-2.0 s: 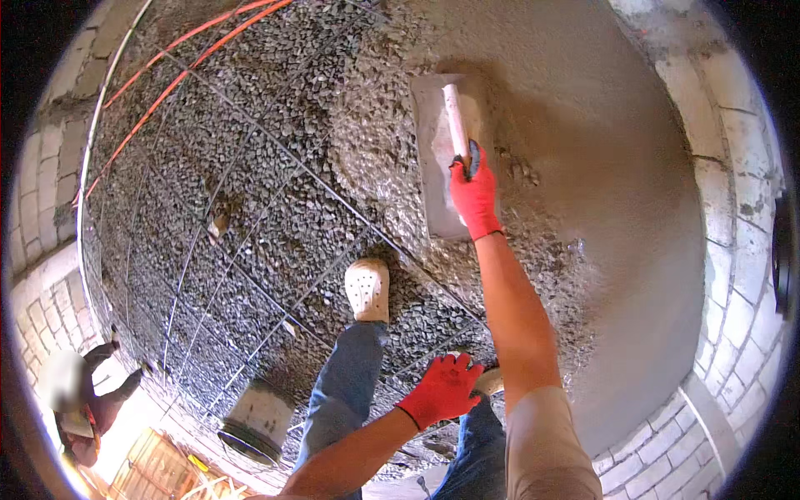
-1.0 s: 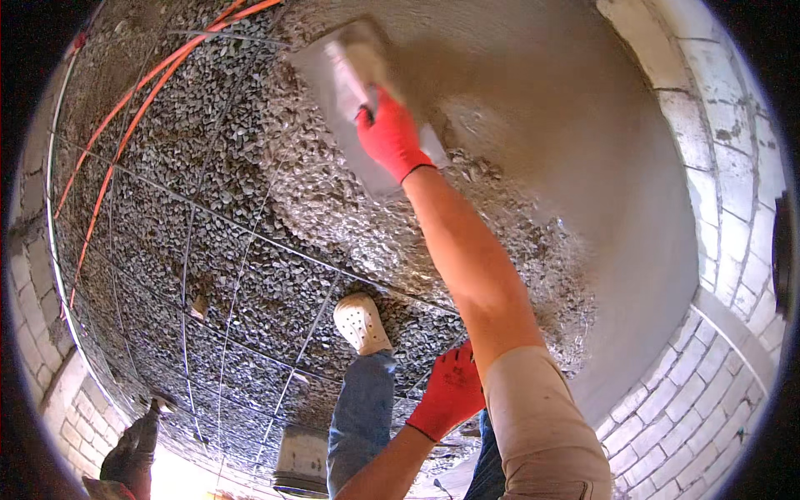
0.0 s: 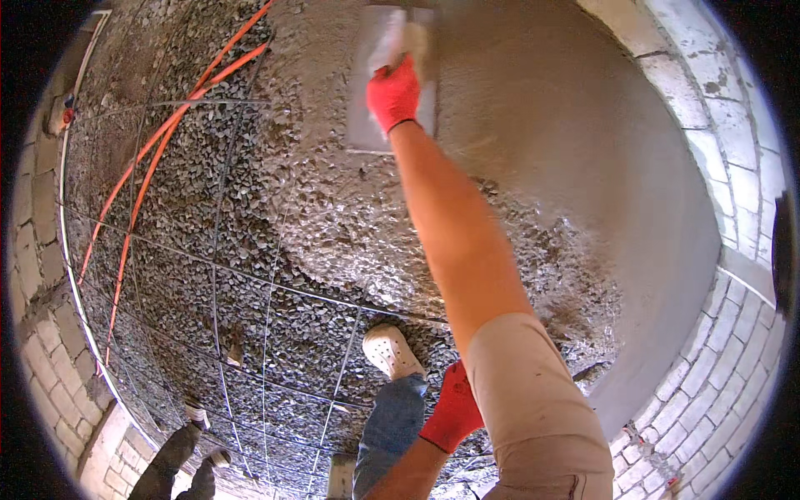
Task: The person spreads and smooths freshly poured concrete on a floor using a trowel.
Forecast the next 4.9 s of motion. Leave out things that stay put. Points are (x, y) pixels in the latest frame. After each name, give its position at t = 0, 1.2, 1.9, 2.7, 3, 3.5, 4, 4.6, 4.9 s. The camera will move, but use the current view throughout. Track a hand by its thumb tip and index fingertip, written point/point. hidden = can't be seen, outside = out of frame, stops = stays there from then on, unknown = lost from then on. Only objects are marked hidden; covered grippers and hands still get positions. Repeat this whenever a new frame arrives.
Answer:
large rectangular finishing trowel: (391, 80) (628, 299) (648, 368) (638, 435) (637, 439) (607, 471) (578, 489) (574, 487) outside
left hand: (504, 393)/(503, 366) (506, 389)/(495, 366) outside (475, 429)/(422, 397) outside/(428, 487) outside outside outside outside
right hand: (388, 70)/(408, 56) (632, 311)/(639, 299) (648, 374)/(652, 357) (638, 438)/(644, 425) (638, 439)/(645, 427) (611, 472)/(617, 463) (578, 493)/(583, 486) (576, 491)/(579, 485) outside/(572, 497)

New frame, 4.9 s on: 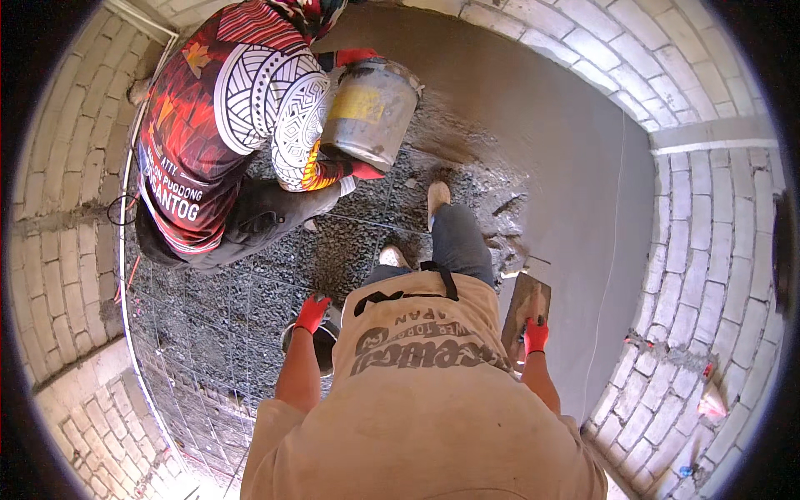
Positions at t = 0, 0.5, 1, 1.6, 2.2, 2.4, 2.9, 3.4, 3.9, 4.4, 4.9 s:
large rectangular finishing trowel: (526, 317) (538, 337) (545, 320) (550, 279) (549, 270) (549, 274) (547, 278) (547, 282) (545, 270) stops
left hand: (330, 296)/(321, 290) (330, 316)/(326, 314) (333, 308)/(329, 303) (356, 335)/(354, 334) (364, 335)/(359, 332) stops
right hand: (531, 319)/(537, 317) (541, 334)/(551, 331) (549, 317)/(558, 312) (554, 273)/(555, 273) (552, 263)/(554, 262) (552, 266)/(554, 266) (550, 272)/(552, 270) (551, 275)/(554, 274) (548, 265)/(554, 261) stops

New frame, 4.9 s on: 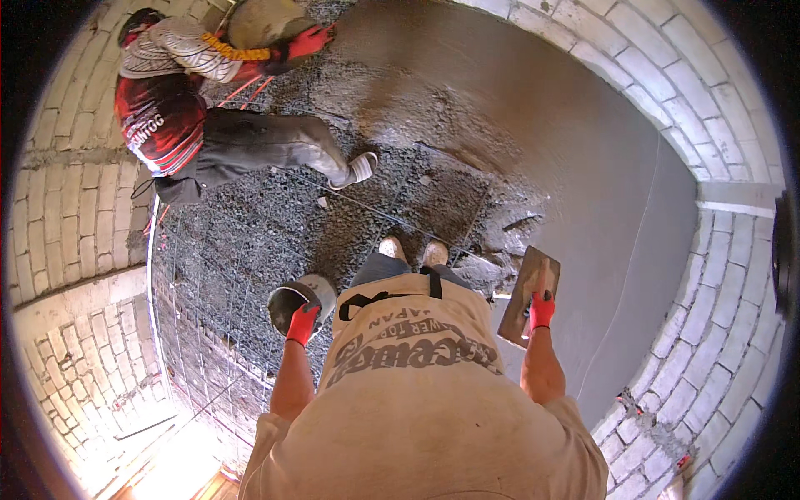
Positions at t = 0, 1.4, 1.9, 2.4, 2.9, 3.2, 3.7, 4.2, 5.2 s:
large rectangular finishing trowel: (530, 296) (499, 349) (486, 357) (485, 347) (492, 335) (490, 334) (491, 328) (508, 319) (560, 238)
left hand: (318, 305)/(318, 305) (262, 231)/(260, 231) (282, 213)/(286, 214) (271, 225)/(275, 225) (265, 218)/(269, 219) (267, 228)/(270, 231) (265, 226)/(269, 228) (274, 226)/(274, 229) (403, 150)/(406, 142)
right hand: (535, 291)/(541, 291) (507, 349)/(518, 351) (493, 357)/(500, 360) (492, 344)/(498, 347) (498, 331)/(504, 333) (496, 329)/(503, 331) (498, 326)/(508, 328) (509, 315)/(520, 313) (556, 245)/(566, 246)

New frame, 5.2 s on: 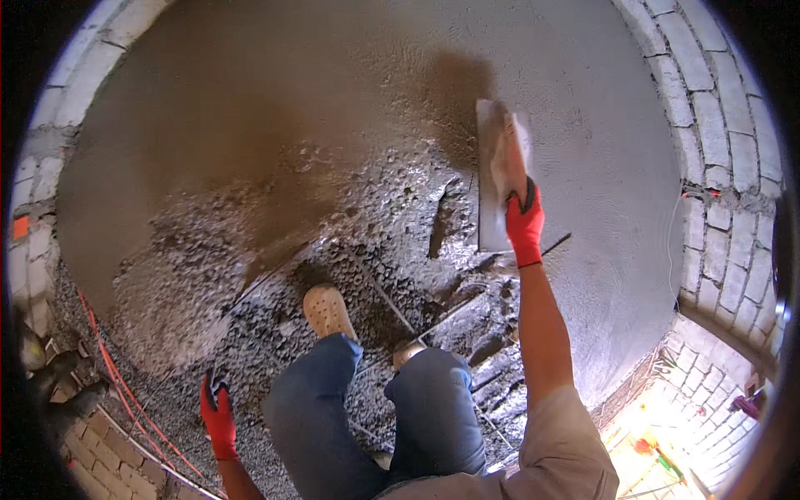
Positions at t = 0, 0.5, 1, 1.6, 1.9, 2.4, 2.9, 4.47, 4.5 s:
large rectangular finishing trowel: (505, 176) (473, 109) (414, 103) (411, 74) (438, 114) (356, 101) (317, 189) (412, 64) (417, 67)
left hand: (222, 390)/(211, 370) (248, 383)/(233, 368) (250, 395)/(234, 380) (254, 390)/(236, 375) (255, 398)/(238, 381) (254, 395)/(235, 378) (253, 394)/(235, 379) (259, 402)/(240, 387) (259, 402)/(240, 387)
right hand: (513, 195)/(524, 177) (483, 120)/(495, 105) (442, 105)/(439, 85) (429, 73)/(434, 58) (460, 119)/(460, 101) (374, 95)/(377, 76) (337, 187)/(324, 165) (419, 61)/(431, 51) (423, 64)/(436, 53)

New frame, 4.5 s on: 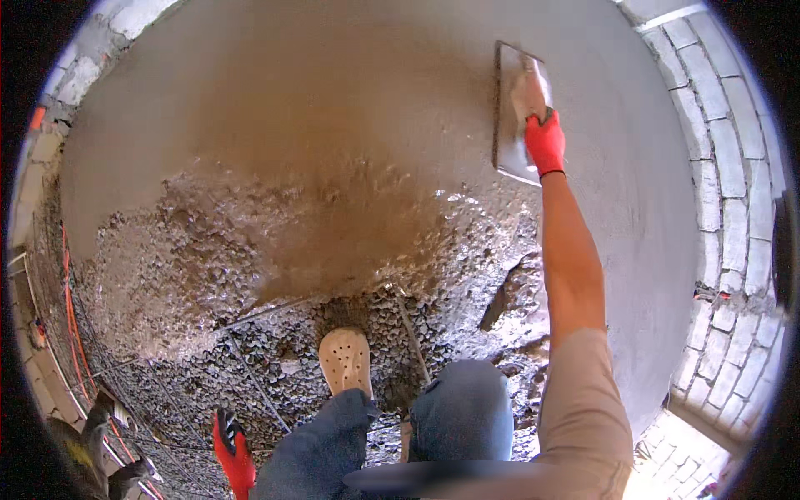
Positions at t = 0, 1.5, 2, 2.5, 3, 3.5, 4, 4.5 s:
large rectangular finishing trowel: (524, 114) (434, 271) (445, 428) (111, 359) (98, 397) (217, 463) (427, 466) (506, 452)
left hand: (236, 436)/(216, 412) (284, 499)/(261, 481) outside outside outside/(122, 485) outside/(140, 487) outside outside/(137, 492)
right hand: (532, 113)/(544, 107) (486, 265)/(477, 230) (523, 383)/(511, 340) (145, 367)/(149, 321) (125, 402)/(122, 373) (268, 457)/(276, 427) (424, 464)/(431, 447) (497, 460)/(502, 451)

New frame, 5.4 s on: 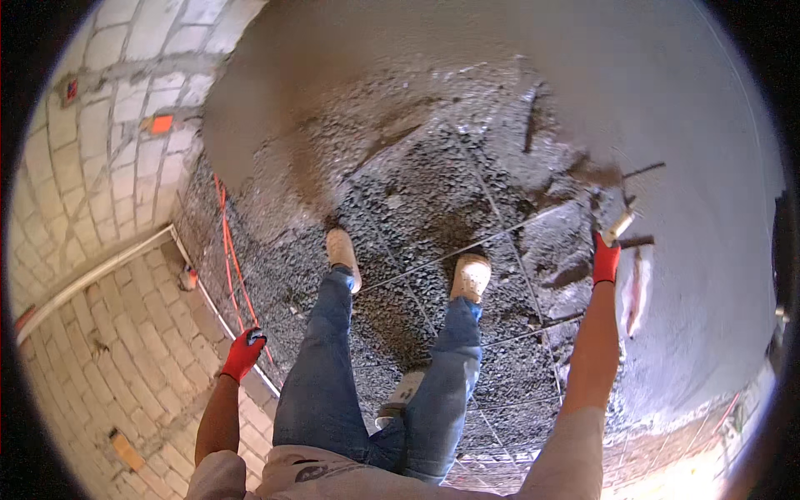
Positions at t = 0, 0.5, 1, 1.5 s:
left hand: (255, 344)/(253, 336) (258, 386)/(253, 379) (271, 391)/(272, 385) (308, 416)/(315, 413)
right hand: (590, 234)/(601, 237) (598, 306)/(620, 298) (580, 313)/(590, 301) (466, 266)/(483, 239)

